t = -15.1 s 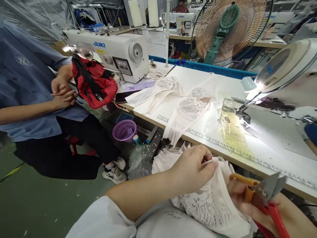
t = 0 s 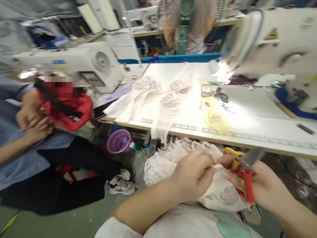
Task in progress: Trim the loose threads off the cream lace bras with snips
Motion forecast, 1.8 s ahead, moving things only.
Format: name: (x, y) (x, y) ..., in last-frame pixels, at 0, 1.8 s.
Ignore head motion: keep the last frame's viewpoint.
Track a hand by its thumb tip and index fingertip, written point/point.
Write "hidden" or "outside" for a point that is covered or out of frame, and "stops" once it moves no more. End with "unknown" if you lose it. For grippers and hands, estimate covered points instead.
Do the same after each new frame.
left hand: (218, 171)/(217, 176) (211, 158)/(206, 161)

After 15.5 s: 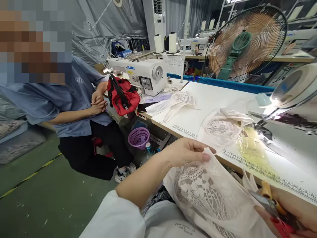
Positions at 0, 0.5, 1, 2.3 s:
cream lace bra: (211, 195) (205, 201) (227, 210) (208, 188)
left hand: (217, 161)/(215, 157) (219, 164)/(208, 162) (249, 166)/(240, 167) (210, 150)/(208, 158)

